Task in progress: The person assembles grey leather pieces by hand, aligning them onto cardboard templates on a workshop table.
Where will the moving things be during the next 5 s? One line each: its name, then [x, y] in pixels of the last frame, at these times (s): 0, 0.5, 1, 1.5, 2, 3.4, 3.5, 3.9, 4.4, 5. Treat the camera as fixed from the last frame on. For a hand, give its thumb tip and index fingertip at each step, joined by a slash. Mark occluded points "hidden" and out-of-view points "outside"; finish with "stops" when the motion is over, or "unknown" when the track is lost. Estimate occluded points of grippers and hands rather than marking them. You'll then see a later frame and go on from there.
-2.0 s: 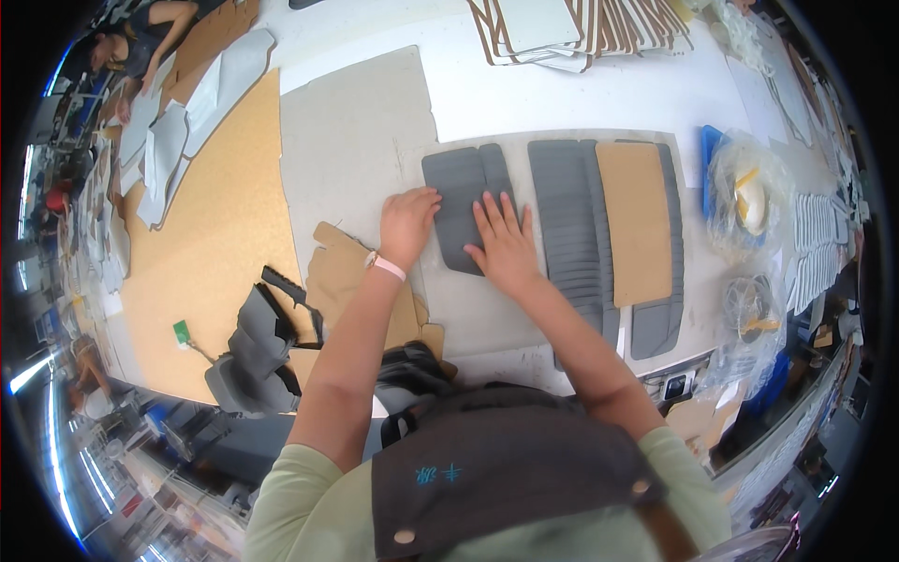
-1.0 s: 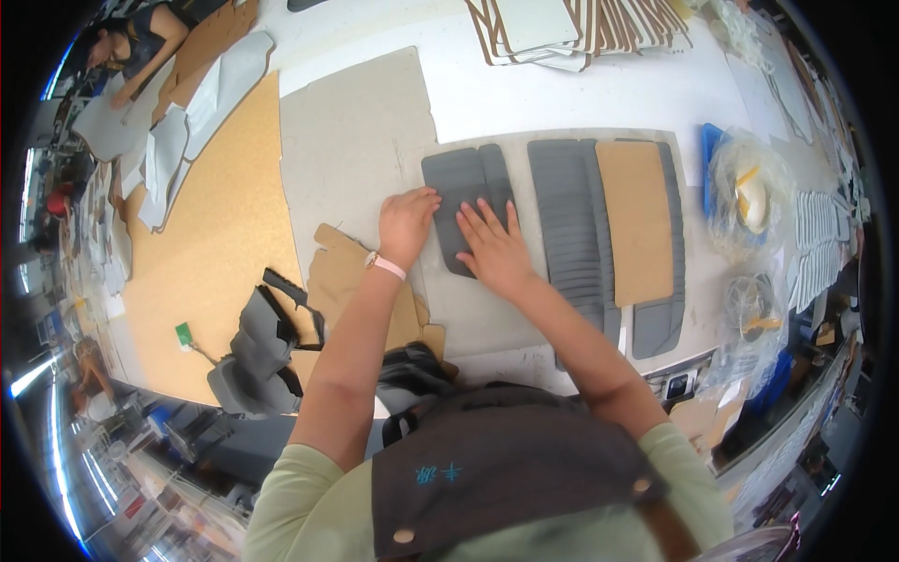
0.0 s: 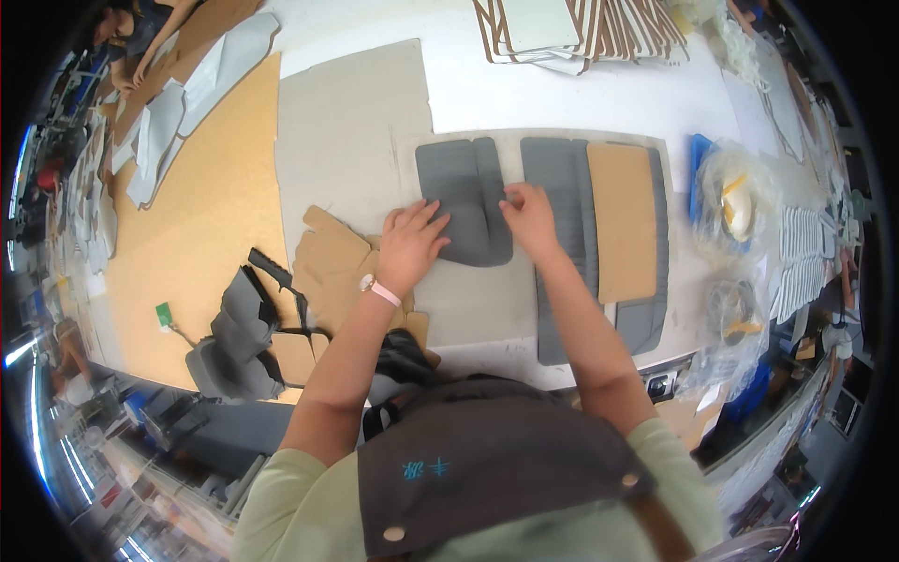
left hand: [445, 240]/[444, 218] [442, 241]/[444, 220] [440, 242]/[443, 221] [438, 234]/[442, 204] [439, 233]/[440, 204] [473, 261]/[479, 225] [464, 260]/[471, 223] [474, 263]/[480, 225] [409, 388]/[386, 362] [430, 381]/[405, 352]
right hand: [503, 204]/[509, 193] [502, 210]/[511, 216] [499, 202]/[510, 189] [499, 214]/[510, 220] [499, 211]/[509, 214] [507, 232]/[519, 227] [500, 230]/[512, 223] [517, 239]/[529, 222] [485, 292]/[485, 250] [493, 350]/[494, 305]

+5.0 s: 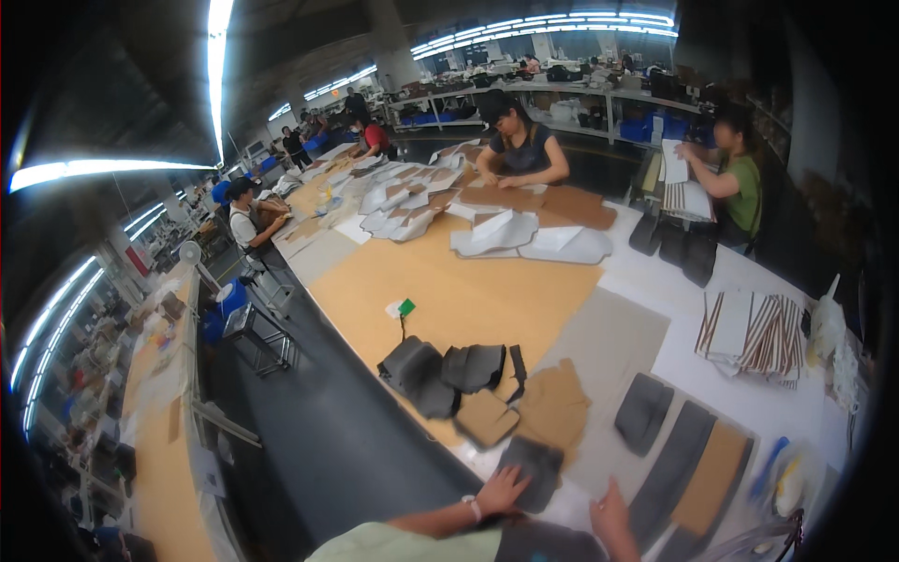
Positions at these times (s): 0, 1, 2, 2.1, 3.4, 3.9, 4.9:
grey leather piece with slit: [532, 471] [533, 473] [587, 472] [590, 473] [630, 433] stops
left hand: [519, 509]/[530, 476] [510, 503]/[519, 492] [566, 474]/[572, 467] [568, 477]/[575, 469] [615, 429]/[618, 426] [606, 431]/[609, 427] [605, 428]/[605, 417]
right hand: [591, 506]/[614, 479] [583, 515]/[600, 494] [600, 486]/[593, 481] [599, 488]/[593, 483] [639, 461]/[646, 458] [639, 460]/[646, 449] [628, 450]/[638, 435]

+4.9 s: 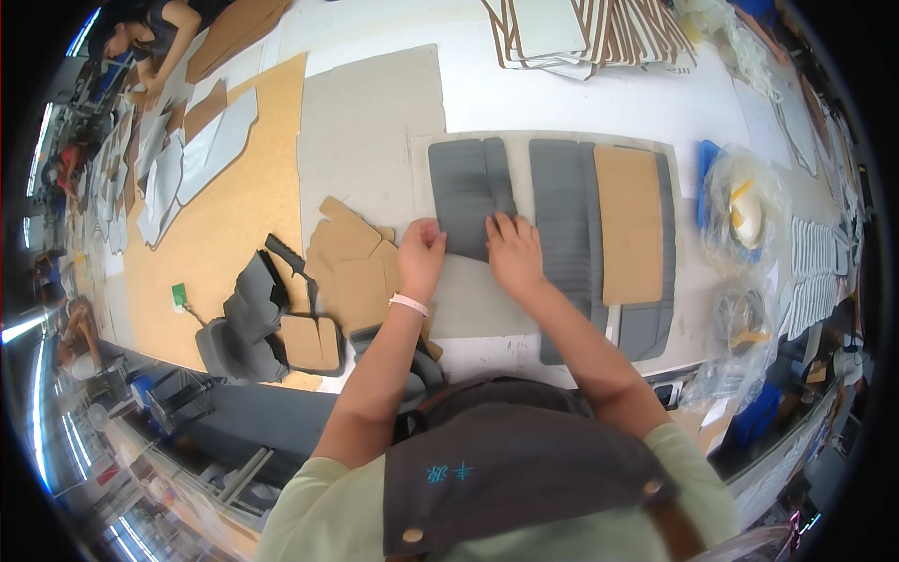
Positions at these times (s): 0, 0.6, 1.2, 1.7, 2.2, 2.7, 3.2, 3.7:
left hand: [442, 236]/[432, 223] [442, 219]/[430, 202] [447, 223]/[435, 218] [444, 220]/[432, 214] [448, 221]/[431, 210] [448, 223]/[430, 206] [451, 222]/[436, 223] [443, 228]/[430, 226]

